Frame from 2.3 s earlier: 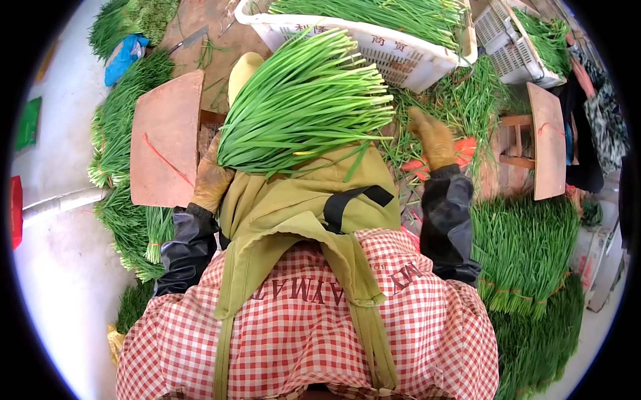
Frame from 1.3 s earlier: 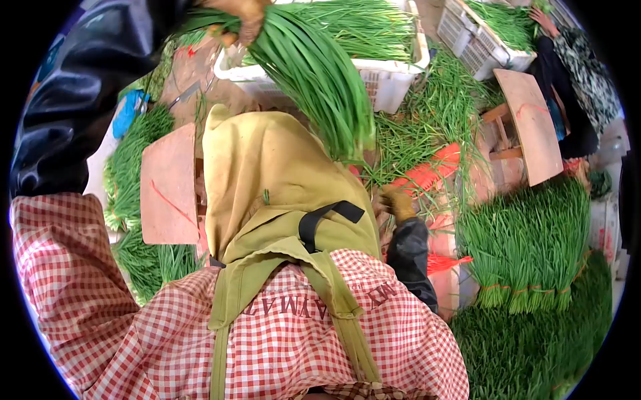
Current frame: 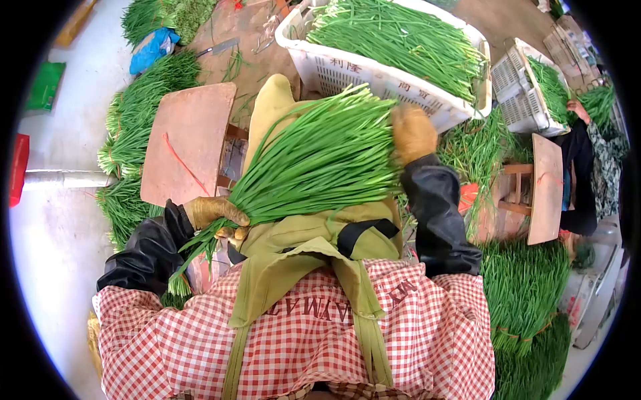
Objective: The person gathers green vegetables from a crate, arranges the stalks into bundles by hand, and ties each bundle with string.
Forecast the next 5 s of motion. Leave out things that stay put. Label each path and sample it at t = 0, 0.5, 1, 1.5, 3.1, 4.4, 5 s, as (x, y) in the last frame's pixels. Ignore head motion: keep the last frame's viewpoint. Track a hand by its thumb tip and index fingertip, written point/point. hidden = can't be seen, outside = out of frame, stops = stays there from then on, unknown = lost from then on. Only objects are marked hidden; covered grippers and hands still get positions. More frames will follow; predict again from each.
bunch of green chives: (311, 162) (324, 165) (330, 162) (335, 163) (336, 162) (336, 181) (337, 180)
left hand: (245, 222)/(245, 230) (246, 219)/(250, 225) (246, 209)/(249, 219) (246, 209)/(251, 218) (255, 218)/(257, 228) (250, 218)/(272, 185) (258, 94)/(269, 87)
right hand: (392, 109)/(400, 113) (395, 209)/(393, 202) (429, 174)/(424, 171) (446, 171)/(445, 171) (343, 229)/(339, 227) (413, 117)/(380, 103) (437, 103)/(395, 77)

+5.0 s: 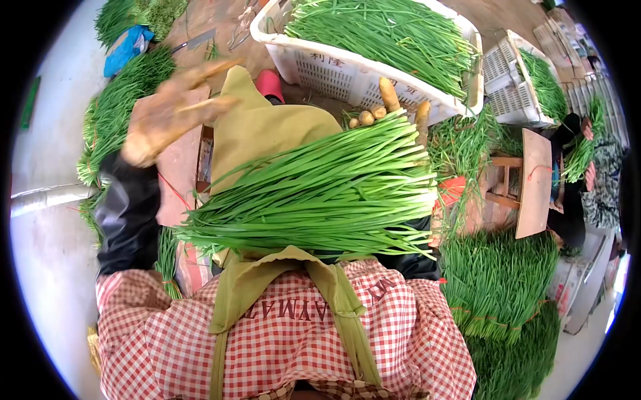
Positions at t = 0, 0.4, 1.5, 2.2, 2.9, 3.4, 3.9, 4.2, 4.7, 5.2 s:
bunch of green chives: (320, 195) (345, 201) (337, 201) (343, 203) (322, 199) (265, 226) (224, 224) (193, 214) (170, 237) (165, 248)
left hand: (227, 110)/(241, 96) (325, 156)/(348, 185) (334, 201)/(355, 184) (309, 192)/(329, 198) (312, 167)/(344, 175) (215, 182)/(262, 163) (181, 208)/(221, 182) (135, 219)/(166, 183) (109, 200)/(125, 181) (106, 229)/(117, 213)
right hand: (430, 108)/(385, 80) (455, 126)/(416, 123) (408, 150)/(409, 154) (461, 134)/(466, 141) (406, 141)/(382, 102) (294, 95)/(276, 85) (209, 112)/(210, 115) (187, 65)/(188, 92) (96, 150)/(109, 150) (88, 184)/(108, 183)

